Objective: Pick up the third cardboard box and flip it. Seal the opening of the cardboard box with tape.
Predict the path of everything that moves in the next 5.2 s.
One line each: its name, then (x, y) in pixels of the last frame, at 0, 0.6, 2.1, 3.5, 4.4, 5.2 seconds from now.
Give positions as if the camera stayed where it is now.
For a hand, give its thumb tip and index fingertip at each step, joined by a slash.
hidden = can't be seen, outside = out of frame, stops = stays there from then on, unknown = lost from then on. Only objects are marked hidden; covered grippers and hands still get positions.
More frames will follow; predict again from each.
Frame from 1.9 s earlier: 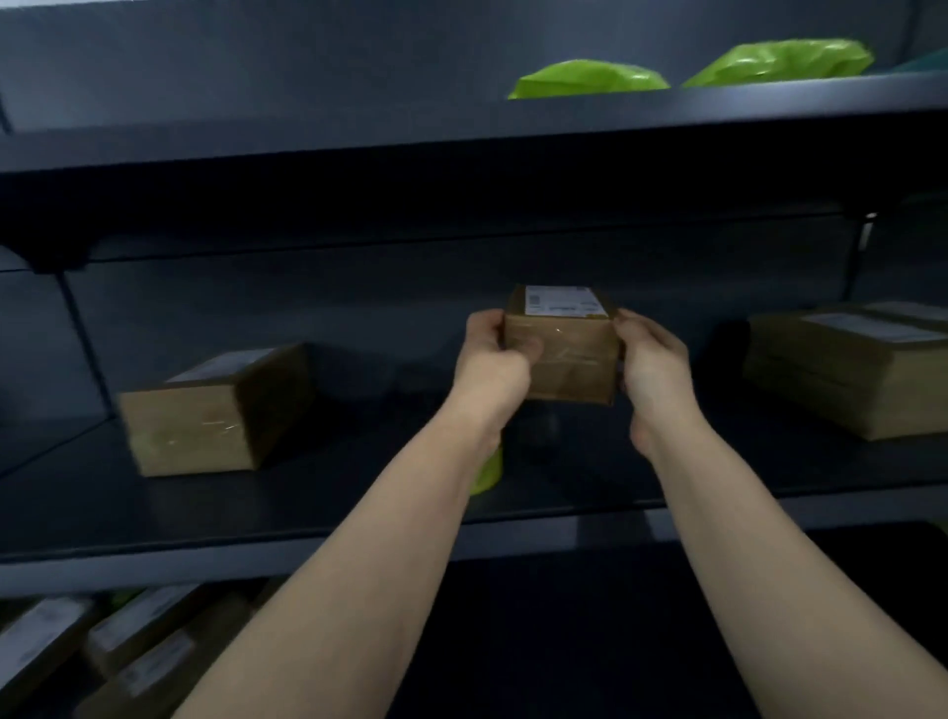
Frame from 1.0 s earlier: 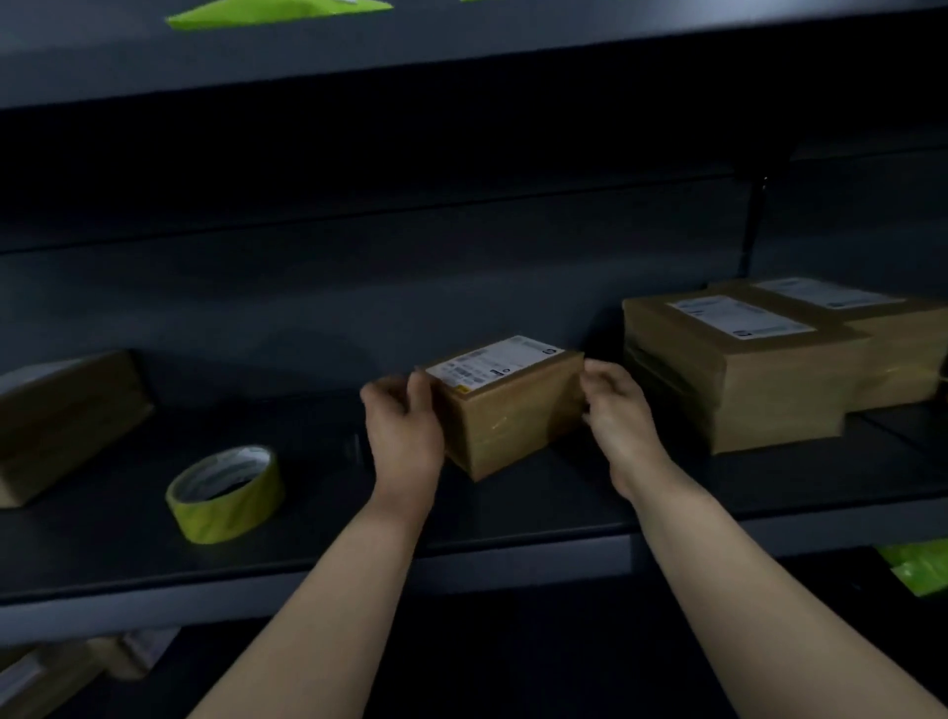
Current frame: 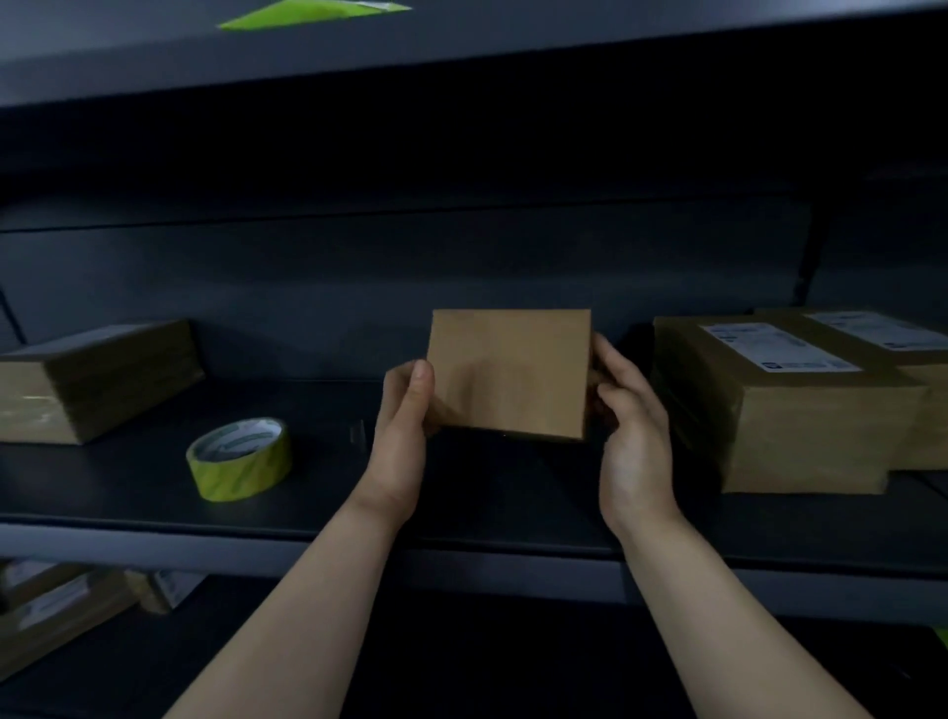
small cardboard box with a hole: (511, 372) (517, 358) (508, 409) (505, 399) (518, 411) (425, 448)
yellowish tape roll: (239, 458) (239, 458) (242, 448) (426, 498) (441, 491) (278, 338)
left hand: (425, 356)/(443, 361) (443, 378)/(449, 354) (284, 461)/(270, 431) (475, 415)/(453, 411) (492, 427)/(495, 430) (354, 241)/(373, 275)
right hand: (602, 380)/(595, 331) (580, 386)/(602, 329) (329, 444)/(378, 413) (478, 353)/(508, 312) (517, 366)/(509, 348) (452, 320)/(465, 303)

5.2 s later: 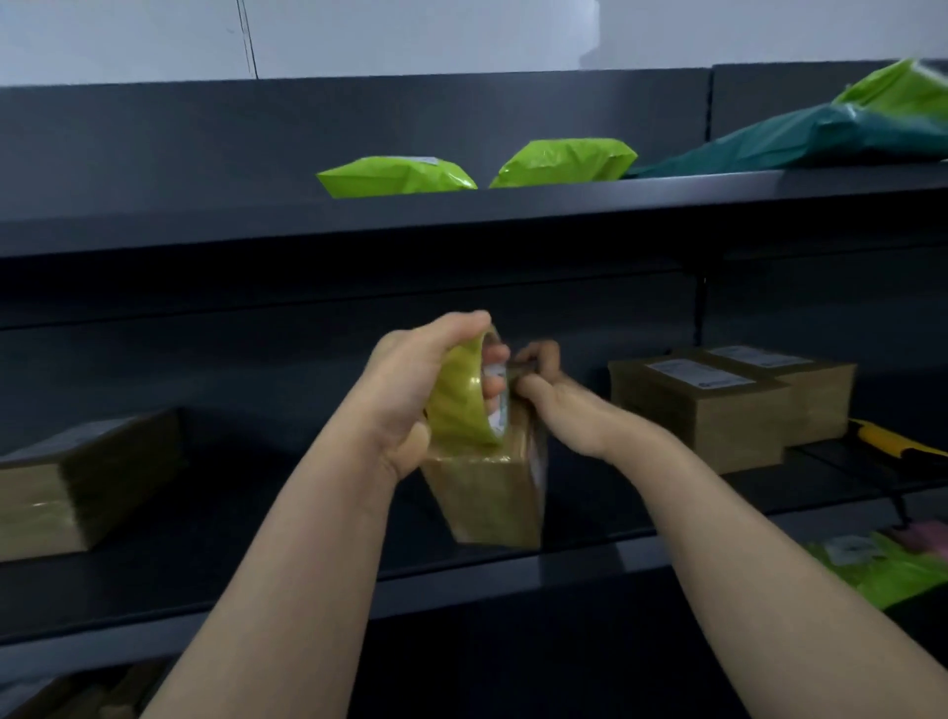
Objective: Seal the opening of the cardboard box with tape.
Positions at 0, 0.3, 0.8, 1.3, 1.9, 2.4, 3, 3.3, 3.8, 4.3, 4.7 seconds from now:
small cardboard box with a hole: (492, 477) (486, 479) (498, 483) (487, 472) (500, 457) (528, 430) (561, 457) (538, 457) (535, 451) (534, 441) (562, 481)
yellowish tape roll: (468, 388) (481, 371) (479, 451) (480, 519) (483, 536) (522, 518) (565, 472) (589, 582) (593, 682) (577, 645) (594, 619)
left hand: (490, 323)/(502, 344) (483, 328)/(451, 322) (498, 361)/(469, 364) (482, 425)/(466, 423) (480, 459)/(478, 467) (519, 442)/(509, 437) (554, 390)/(553, 431) (587, 493)/(579, 544) (585, 571)/(572, 633) (566, 540)/(555, 599) (589, 496)/(543, 504)
right hand: (512, 373)/(513, 360) (520, 378)/(490, 376) (520, 377)/(502, 374) (512, 379)/(488, 370) (515, 374)/(475, 385) (530, 423)/(502, 397) (551, 354)/(521, 375) (546, 349)/(512, 378) (552, 342)/(520, 372) (550, 335)/(520, 365) (527, 399)/(520, 399)

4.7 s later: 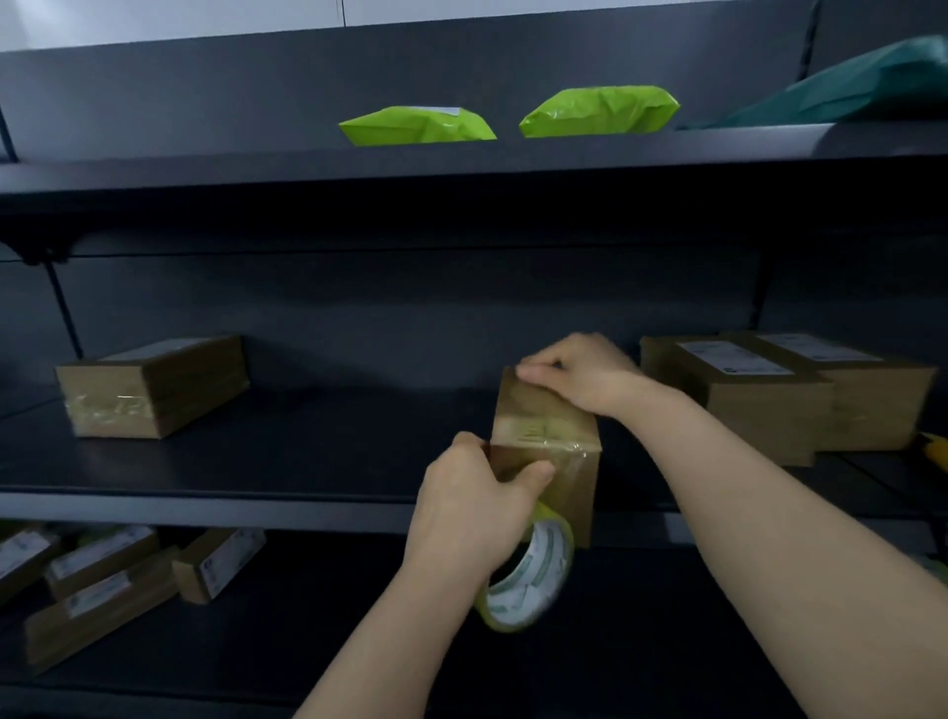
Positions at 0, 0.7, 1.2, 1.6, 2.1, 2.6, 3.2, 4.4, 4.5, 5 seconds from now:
small cardboard box with a hole: (548, 445) (551, 468) (544, 473) (545, 475) (547, 473) (554, 428) (503, 390) (530, 447) stops
yellowish tape roll: (527, 568) (527, 549) (543, 579) (551, 644) (555, 615) (558, 577) (533, 476) (546, 579) (540, 575) (543, 646)
left hand: (547, 457)/(506, 458) (520, 448)/(496, 476) (565, 524)/(553, 550) (557, 568)/(553, 599) (554, 541)/(559, 571) (566, 482)/(523, 457) (505, 401)/(518, 416) (550, 491)/(524, 518) (560, 502)/(527, 518) (549, 541)/(524, 594)
right hand: (518, 359)/(518, 361) (505, 403)/(511, 396) (504, 420)/(515, 397) (508, 426)/(512, 394) (510, 425)/(512, 393) (522, 386)/(524, 361) (494, 353)/(497, 324) (494, 377)/(484, 356) stops

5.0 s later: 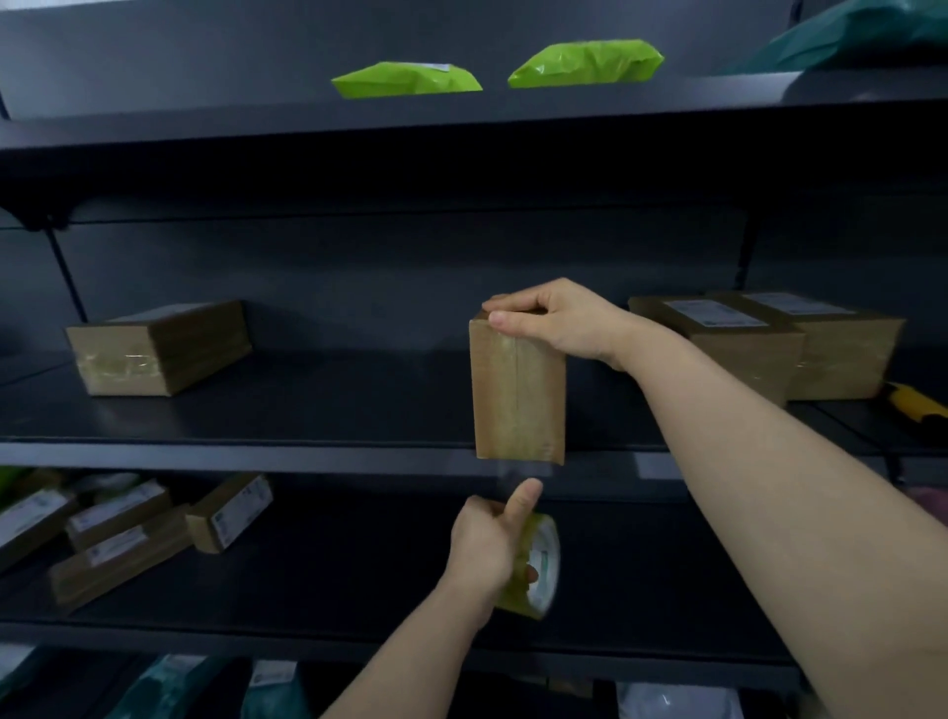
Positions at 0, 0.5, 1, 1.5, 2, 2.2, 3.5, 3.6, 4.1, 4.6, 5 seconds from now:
small cardboard box with a hole: (518, 388) (527, 386) (516, 378) (539, 383) (535, 395) (535, 397) (522, 385) (522, 386) (522, 392) (530, 387) (539, 352)
yellowish tape roll: (529, 565) (539, 551) (478, 508) (524, 491) (541, 559) (542, 558) (505, 434) (507, 434) (524, 528) (538, 541) (515, 512)
left hand: (535, 475)/(512, 522) (540, 457)/(531, 501) (540, 388)/(447, 370) (534, 383)/(496, 402) (554, 491)/(556, 533) (552, 486)/(555, 530) (506, 353)/(472, 350) (505, 373)/(491, 370) (533, 473)/(519, 480) (543, 463)/(532, 497) (541, 426)/(469, 396)
right hand: (486, 320)/(477, 309) (500, 322)/(487, 309) (515, 287)/(519, 324) (528, 355)/(513, 345) (531, 355)/(506, 341) (535, 358)/(504, 343) (498, 324)/(498, 300) (504, 317)/(497, 306) (507, 294)/(507, 302) (509, 292)/(512, 300) (523, 290)/(529, 270)

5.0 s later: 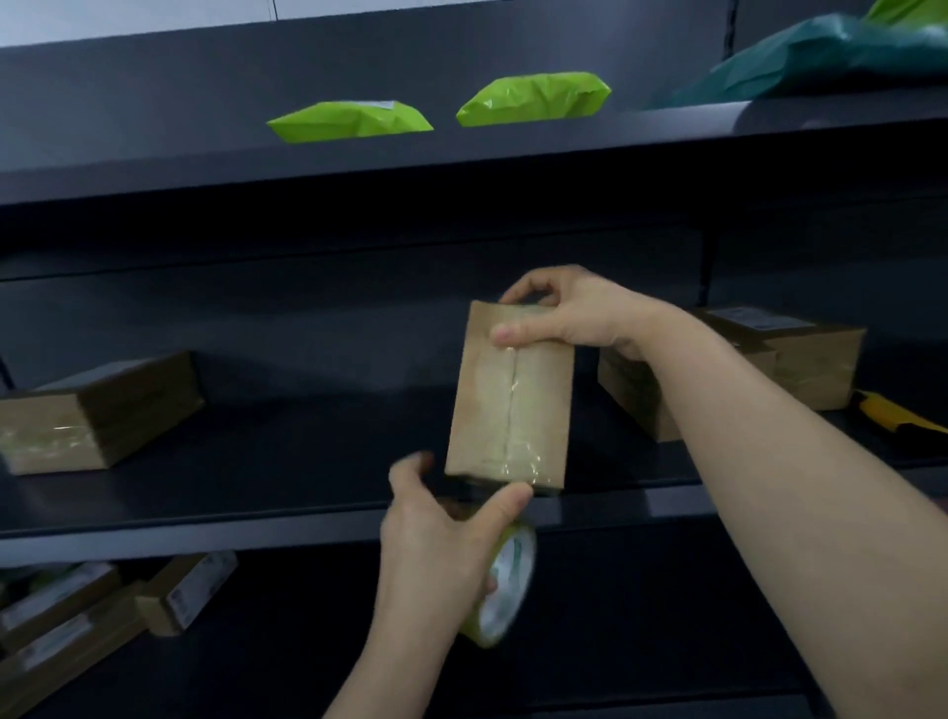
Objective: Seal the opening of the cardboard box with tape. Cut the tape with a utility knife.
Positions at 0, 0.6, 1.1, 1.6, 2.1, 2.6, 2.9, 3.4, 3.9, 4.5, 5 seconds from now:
small cardboard box with a hole: (512, 396) (537, 443) (506, 407) stops
yellowish tape roll: (501, 583) (487, 506) (502, 469) (492, 469) (492, 469) (492, 469) (492, 469) (492, 474) (493, 471) (497, 464) (491, 469)
yellow and black utility knife: (899, 418) (899, 418) (899, 418) (899, 418) (892, 406) (810, 392) (619, 411) (584, 405) (580, 405) (675, 420) hidden
left hand: (521, 484)/(441, 452) (485, 393)/(472, 436) (501, 399)/(469, 406) (747, 383)/(749, 390) (846, 381)/(850, 387) (740, 362)/(724, 349) (463, 397)/(418, 400) (489, 428)/(495, 426) (486, 401)/(483, 407) (495, 401)/(486, 406) (499, 404)/(492, 414)
right hand: (489, 336)/(494, 311) (508, 393)/(498, 365) (501, 387)/(486, 365) (767, 394)/(751, 420) (899, 437)/(928, 404) (794, 420)/(781, 395) (617, 424)/(597, 413) (585, 419)/(580, 405) (595, 403)/(576, 383) (655, 415)/(665, 428) (550, 355)/(542, 319)

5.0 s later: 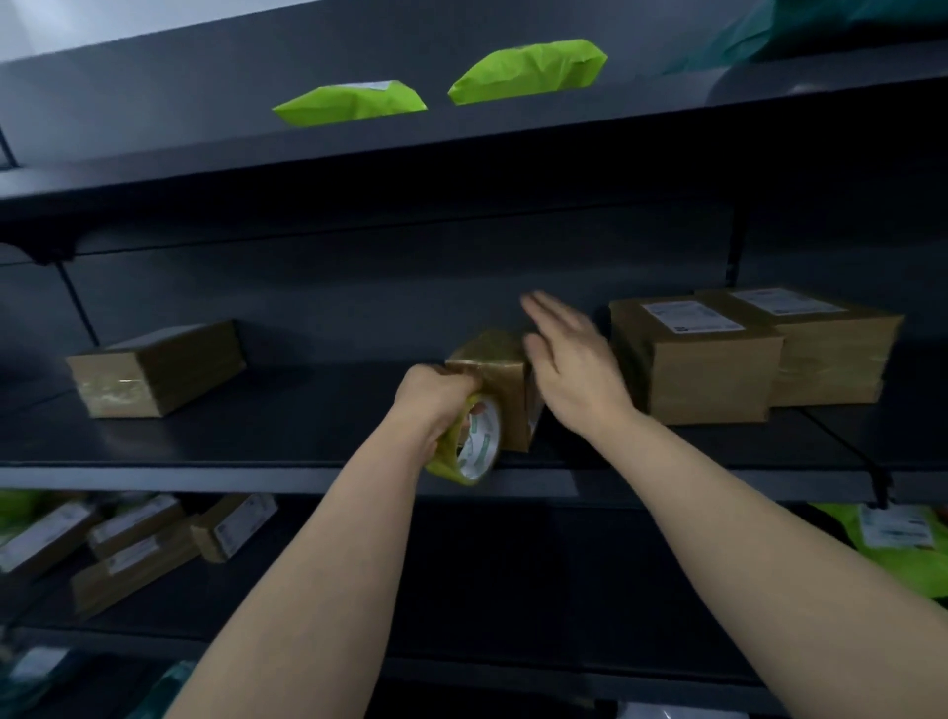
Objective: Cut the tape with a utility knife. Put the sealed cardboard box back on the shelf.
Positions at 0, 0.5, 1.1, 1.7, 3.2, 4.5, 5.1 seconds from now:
small cardboard box with a hole: (496, 385) (497, 392) (501, 391) (498, 383) (498, 383) (462, 394) (532, 378)
yellowish tape roll: (467, 439) (444, 466) (403, 471) (300, 483) (224, 402) (239, 405) (239, 405)
yellow and black utility knife: hidden hidden (606, 417) (606, 417) (606, 417) (606, 417) (623, 335)
left hand: (481, 378)/(476, 387) (467, 419)/(461, 425) (428, 401)/(420, 414) (324, 392)/(332, 390) (296, 395)/(272, 383) (406, 331)/(427, 350) (518, 331)/(504, 338)
right hand: (530, 333)/(529, 297) (488, 356)/(475, 350) (462, 380)/(479, 353) (331, 416)/(338, 418) (343, 396)/(356, 408) (510, 342)/(515, 343) (619, 347)/(638, 346)

